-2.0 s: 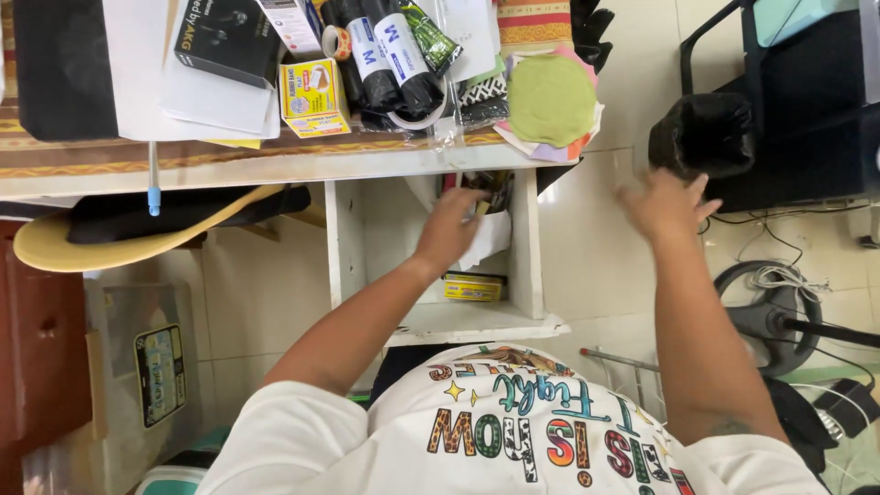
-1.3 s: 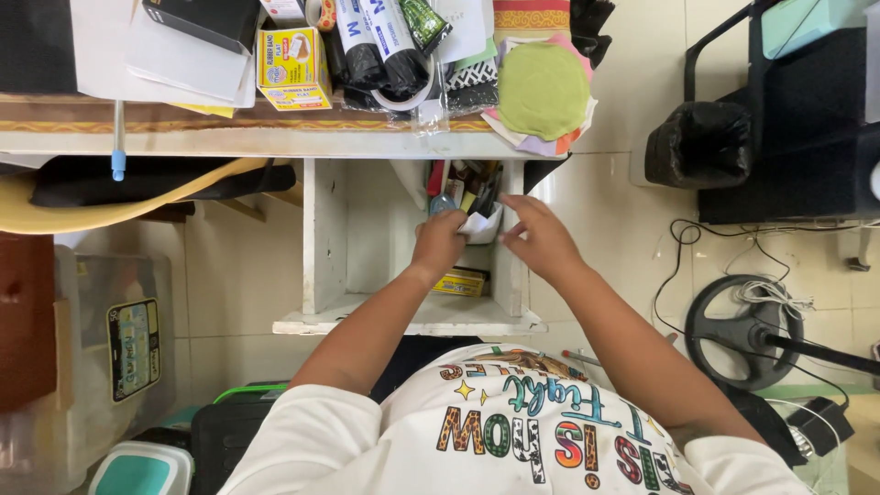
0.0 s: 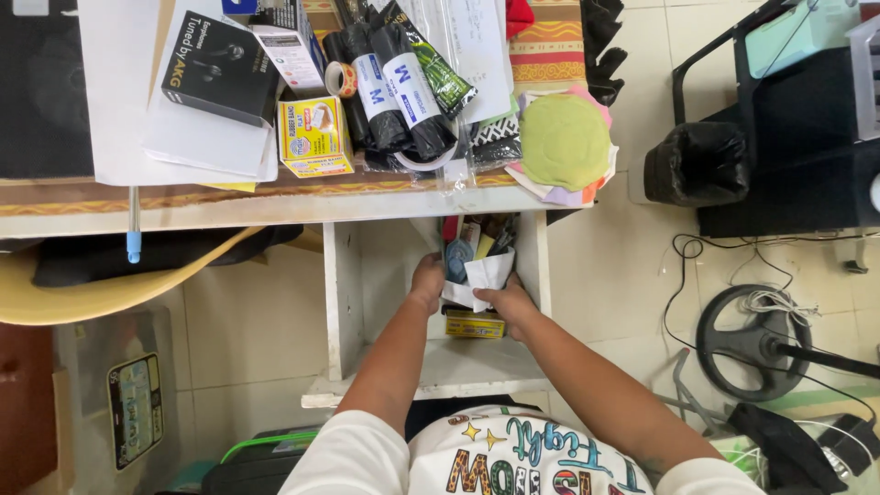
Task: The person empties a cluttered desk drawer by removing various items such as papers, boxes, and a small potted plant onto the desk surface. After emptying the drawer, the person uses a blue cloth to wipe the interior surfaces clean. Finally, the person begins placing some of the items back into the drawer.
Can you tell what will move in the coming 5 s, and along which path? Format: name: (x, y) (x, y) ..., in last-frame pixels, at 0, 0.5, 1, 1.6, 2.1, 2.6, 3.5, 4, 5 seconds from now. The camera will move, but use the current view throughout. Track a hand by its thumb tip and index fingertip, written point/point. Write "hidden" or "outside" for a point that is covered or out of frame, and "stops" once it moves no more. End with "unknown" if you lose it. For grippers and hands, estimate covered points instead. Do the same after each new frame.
green plastic basket of stationery: (476, 250) (473, 256) (466, 265) (463, 314) (507, 359) (619, 200) (596, 45) (625, 47) (625, 47)
blue correction tape dispenser: (458, 258) (441, 263) (430, 279) (405, 300) (409, 321) (519, 219) (517, 79) (521, 149) (542, 74)
left hand: (444, 266)/(444, 254) (444, 279)/(443, 265) (422, 305)/(428, 274) (383, 340)/(404, 296) (371, 368)/(410, 311) (519, 283)/(523, 218) (546, 125)/(544, 100) (487, 213)/(484, 196) (553, 83)/(521, 38)
right hand: (476, 292)/(491, 274) (480, 284)/(486, 282) (495, 270)/(487, 270) (503, 281)/(476, 307) (560, 367)/(525, 359) (662, 184)/(648, 183) (654, 31)/(607, 43) (682, 112)/(706, 70) (554, 248)/(561, 219)

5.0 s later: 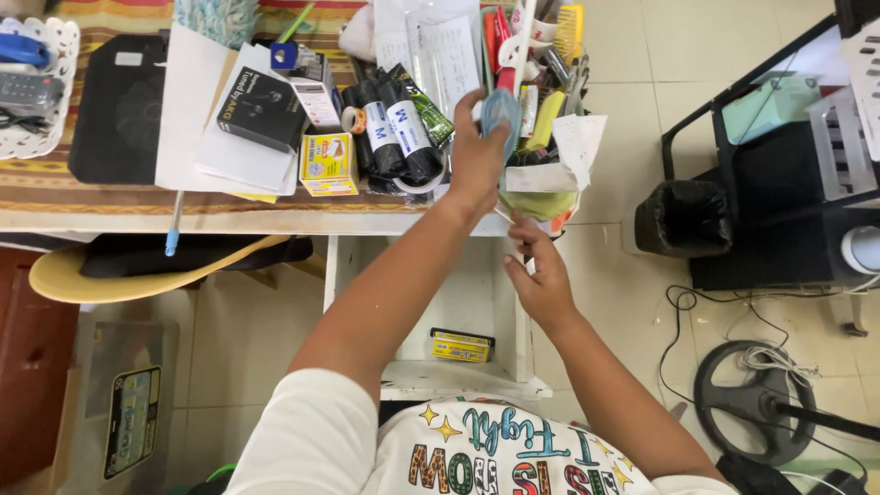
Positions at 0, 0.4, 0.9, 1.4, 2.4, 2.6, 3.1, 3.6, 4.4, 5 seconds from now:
blue correction tape dispenser: (502, 120) (522, 114) (545, 119) stops
long yellow box: (461, 346) (461, 346) (461, 346) (477, 343) (474, 350) (481, 338) (511, 291) (442, 212) (359, 142) (359, 142)
flower bouquet wrapped in white paper: (406, 254) (406, 254) (406, 254) (422, 269) (453, 300) (446, 303) (418, 298) (372, 297) (328, 275) (390, 320)
left hand: (507, 125)/(484, 91) (501, 131)/(487, 100) (429, 302)/(421, 267) (439, 244)/(427, 233) (430, 347)/(430, 287) (436, 346)/(424, 284) (432, 343)/(404, 292) (395, 360)/(360, 295) (324, 338)/(313, 265) (383, 362)/(373, 295)
right hand: (508, 260)/(513, 235) (500, 252)/(506, 223) (469, 287)/(470, 272) (470, 365)/(461, 338) (475, 363)/(465, 340) (455, 352)/(451, 328) (530, 282)/(499, 277) (445, 197)/(437, 198) (384, 213)/(374, 213) (458, 300)/(475, 285)

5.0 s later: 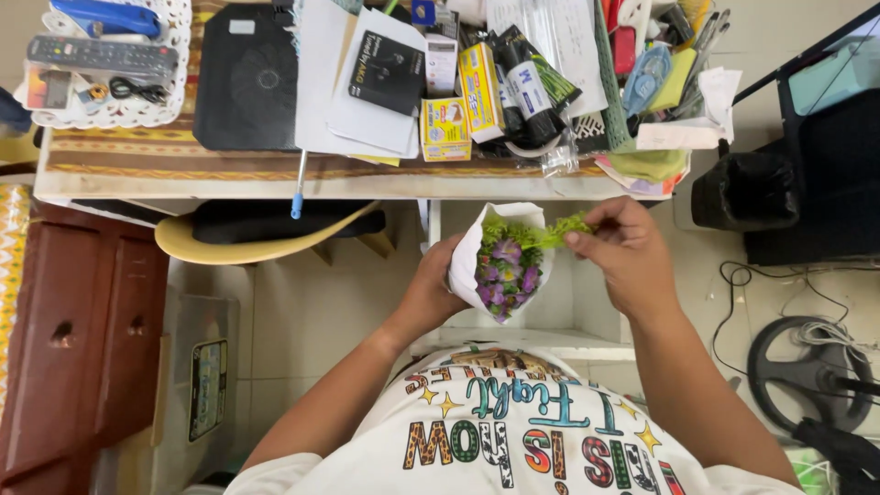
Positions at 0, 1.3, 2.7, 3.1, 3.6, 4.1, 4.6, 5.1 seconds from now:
flower bouquet wrapped in white paper: (502, 261) (539, 271) (526, 254) (492, 215) (367, 98) (375, 54) (368, 42) (378, 66)
left hand: (494, 302)/(485, 238) (527, 322)/(525, 254) (518, 317)/(512, 248) (497, 287)/(473, 223) (397, 156)/(340, 104) (393, 94)/(321, 40) (392, 82)/(321, 30) (538, 191)/(550, 129)
right hand: (573, 240)/(590, 225) (580, 242)/(575, 240) (552, 235)/(551, 219) (544, 241)/(562, 192) (545, 256)/(548, 224) (544, 254)/(548, 225) (561, 231)/(569, 209) (608, 192)/(628, 162)

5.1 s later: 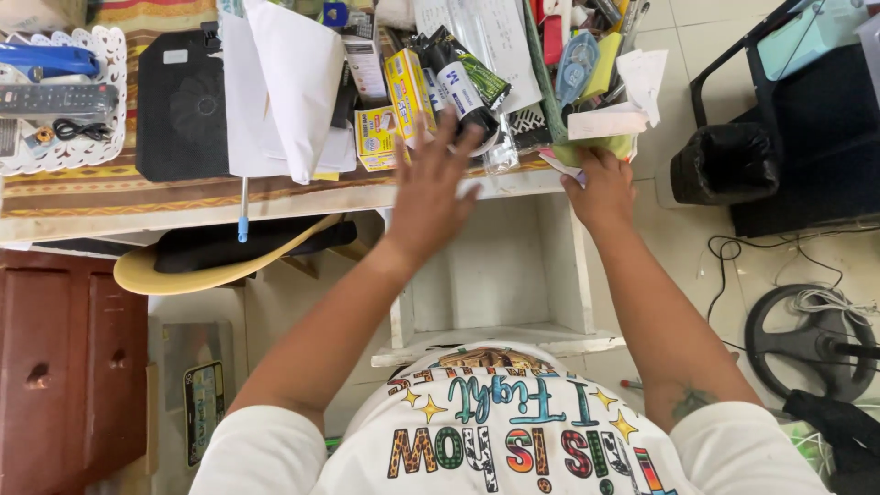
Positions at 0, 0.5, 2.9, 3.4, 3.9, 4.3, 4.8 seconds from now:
round blue cloth: hidden hidden hidden (816, 154) (600, 250) (500, 194) (458, 208)
left hand: (478, 191)/(474, 129) (558, 297)/(531, 302) outside (808, 132)/(816, 145) (518, 281)/(512, 281) (447, 265)/(424, 250) (450, 270)/(407, 239)
right hand: (564, 181)/(580, 148) (579, 226)/(584, 221) outside (871, 108)/(813, 125) (610, 217)/(580, 216) (497, 201)/(491, 198) (463, 234)/(446, 221)

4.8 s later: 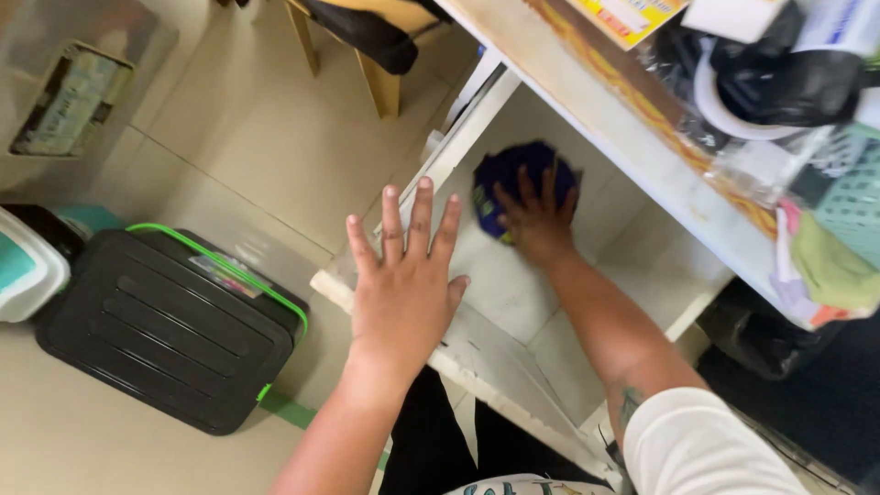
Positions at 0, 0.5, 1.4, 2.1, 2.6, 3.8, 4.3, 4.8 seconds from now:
round blue cloth: (523, 190) (456, 213) hidden (481, 208) (614, 200) (452, 233) (613, 199) (539, 251)
left hand: (464, 282)/(452, 197) (442, 297)/(459, 203) (471, 259)/(450, 178) (442, 259)/(426, 192) (435, 261)/(422, 198) (438, 265)/(420, 199) (433, 264)/(417, 200) (441, 254)/(413, 189)
right hand: (500, 222)/(496, 189) (425, 241)/(433, 190) (488, 130)/(510, 90) (446, 249)/(445, 211) (574, 180)/(624, 169) (443, 282)/(427, 255) (563, 190)/(621, 173) (487, 244)/(535, 224)

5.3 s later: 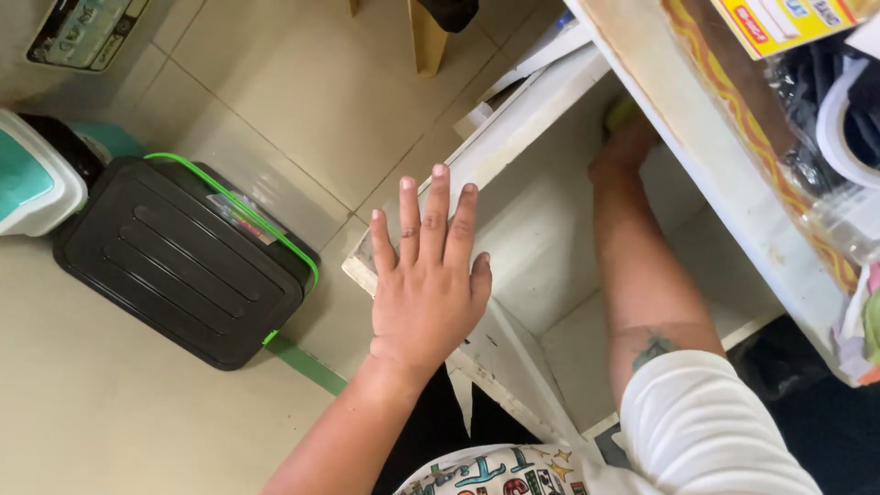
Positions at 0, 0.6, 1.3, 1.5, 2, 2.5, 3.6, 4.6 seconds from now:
round blue cloth: (626, 121) (497, 214) (482, 224) (517, 292) (509, 333) (508, 333) (568, 349) (439, 222)
left hand: (480, 259)/(465, 189) (465, 268)/(464, 206) (476, 268)/(467, 202) (470, 262)/(468, 201) (489, 268)/(467, 204) (480, 271)/(463, 208) (484, 265)/(463, 203) (461, 254)/(440, 194)
right hand: (539, 179)/(576, 150) (466, 254)/(457, 210) (446, 260)/(434, 224) (514, 307)/(499, 294) (502, 323)/(484, 340) (502, 337)/(485, 354) (570, 363)/(585, 325) (427, 214)/(411, 200)

